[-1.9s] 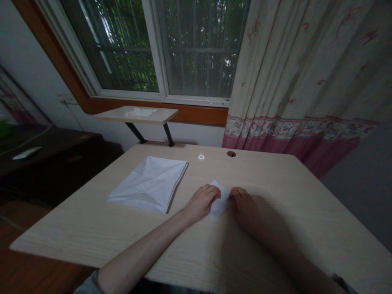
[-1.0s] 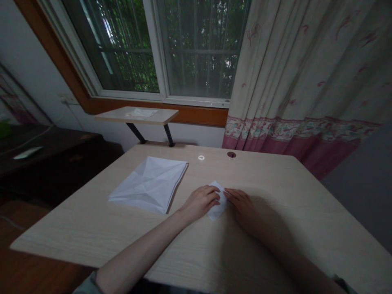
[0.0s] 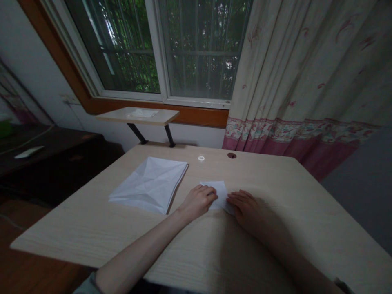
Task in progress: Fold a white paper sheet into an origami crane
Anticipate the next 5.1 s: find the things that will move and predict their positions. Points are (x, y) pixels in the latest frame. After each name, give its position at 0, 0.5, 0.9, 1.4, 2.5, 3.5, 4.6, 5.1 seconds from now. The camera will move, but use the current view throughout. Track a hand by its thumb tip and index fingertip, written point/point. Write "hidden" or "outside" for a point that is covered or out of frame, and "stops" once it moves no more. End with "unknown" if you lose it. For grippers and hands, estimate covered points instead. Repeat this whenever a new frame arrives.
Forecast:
folded white origami paper: (219, 195) (222, 197) (221, 196) (220, 199) (225, 195) (225, 198) stops
left hand: (213, 199)/(217, 199) (221, 209)/(219, 197) (217, 209)/(221, 198) (213, 203)/(224, 200) (222, 209)/(222, 201) (223, 206)/(222, 200) (219, 211)/(223, 206) (215, 208)/(221, 208)

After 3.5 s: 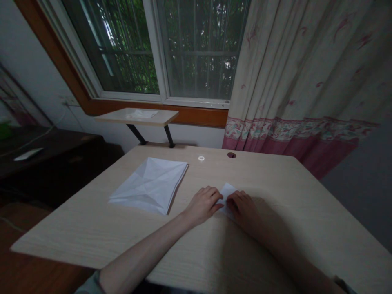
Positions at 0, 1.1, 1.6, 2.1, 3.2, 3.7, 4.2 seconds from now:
left hand: (223, 206)/(222, 200) (220, 211)/(223, 206) (216, 208)/(222, 208) (214, 203)/(220, 201) (216, 204)/(221, 205) (214, 200)/(221, 201) (215, 190)/(215, 191)
right hand: (233, 202)/(229, 204) (237, 206)/(227, 203) (238, 207)/(225, 204) (230, 206)/(224, 205) (234, 206)/(227, 203) (238, 203)/(229, 197) (241, 205)/(240, 190)

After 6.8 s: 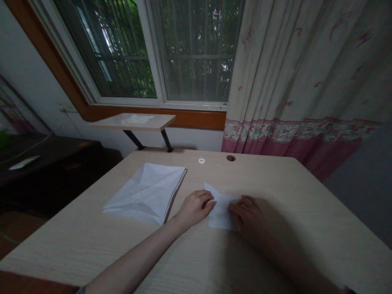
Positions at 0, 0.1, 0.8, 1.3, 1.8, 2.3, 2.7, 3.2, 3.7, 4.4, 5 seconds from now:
folded white origami paper: (221, 210) (221, 211) (222, 208) (222, 207) (222, 206) (222, 206) (222, 205) (224, 204) stops
left hand: (214, 202)/(215, 202) (216, 205)/(217, 201) (222, 228)/(222, 198) (212, 218)/(224, 197) (212, 206)/(219, 198) (216, 206)/(219, 193) (223, 219)/(220, 188) (223, 220)/(222, 202) (223, 220)/(224, 195) stops
right hand: (240, 212)/(230, 213) (239, 212)/(230, 214) (238, 209)/(228, 203) (238, 210)/(228, 204) (241, 211)/(229, 200) (239, 209)/(231, 204) (236, 207)/(231, 203) (238, 205)/(233, 198) (239, 202)/(235, 199) (239, 198)/(237, 193) (245, 201)/(239, 197)

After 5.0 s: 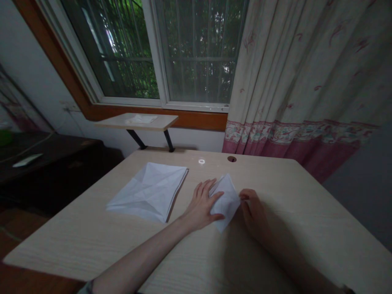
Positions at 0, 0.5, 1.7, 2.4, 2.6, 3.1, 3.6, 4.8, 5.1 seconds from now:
left hand: (222, 218)/(224, 194) (222, 218)/(223, 193) (221, 214)/(224, 194) (221, 211)/(220, 193) (221, 212)/(221, 194) (220, 213)/(221, 195) (221, 209)/(224, 199) (220, 213)/(226, 197) (220, 213)/(225, 198)
right hand: (246, 201)/(240, 197) (243, 205)/(232, 198) (237, 206)/(228, 193) (230, 210)/(223, 194) (231, 209)/(223, 196) (237, 204)/(229, 194) (238, 202)/(232, 192) (237, 206)/(231, 201) (235, 205)/(231, 201)

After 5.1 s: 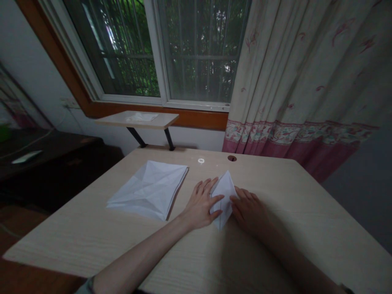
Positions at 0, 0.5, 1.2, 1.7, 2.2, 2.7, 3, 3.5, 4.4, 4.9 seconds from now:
left hand: (219, 212)/(225, 197) (219, 213)/(224, 197) (219, 212)/(223, 196) (217, 211)/(219, 193) (218, 210)/(219, 188) (205, 195)/(213, 183) (209, 195)/(213, 183) (214, 197)/(214, 183) (213, 199)/(217, 187) (221, 213)/(221, 191)
right hand: (235, 204)/(230, 200) (242, 203)/(233, 195) (237, 200)/(235, 193) (234, 205)/(226, 198) (232, 208)/(224, 198) (232, 206)/(223, 197) (232, 207)/(223, 197) (232, 208)/(223, 199) (232, 208)/(223, 200) (237, 208)/(225, 201)

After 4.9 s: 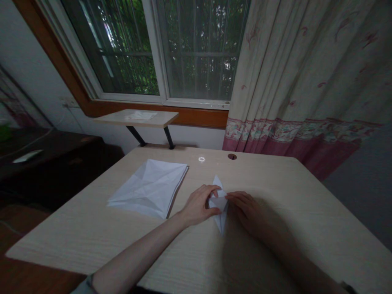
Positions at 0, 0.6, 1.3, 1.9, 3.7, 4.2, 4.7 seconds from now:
left hand: (221, 211)/(221, 190) (211, 205)/(219, 191) (219, 208)/(218, 199) (225, 231)/(219, 199) (210, 196)/(216, 196) (209, 196)/(216, 196) (208, 208)/(220, 196)
right hand: (238, 206)/(225, 199) (232, 207)/(223, 203) (230, 208)/(222, 204) (230, 209)/(222, 204) (222, 225)/(227, 227) (228, 215)/(220, 212) (234, 208)/(224, 201)

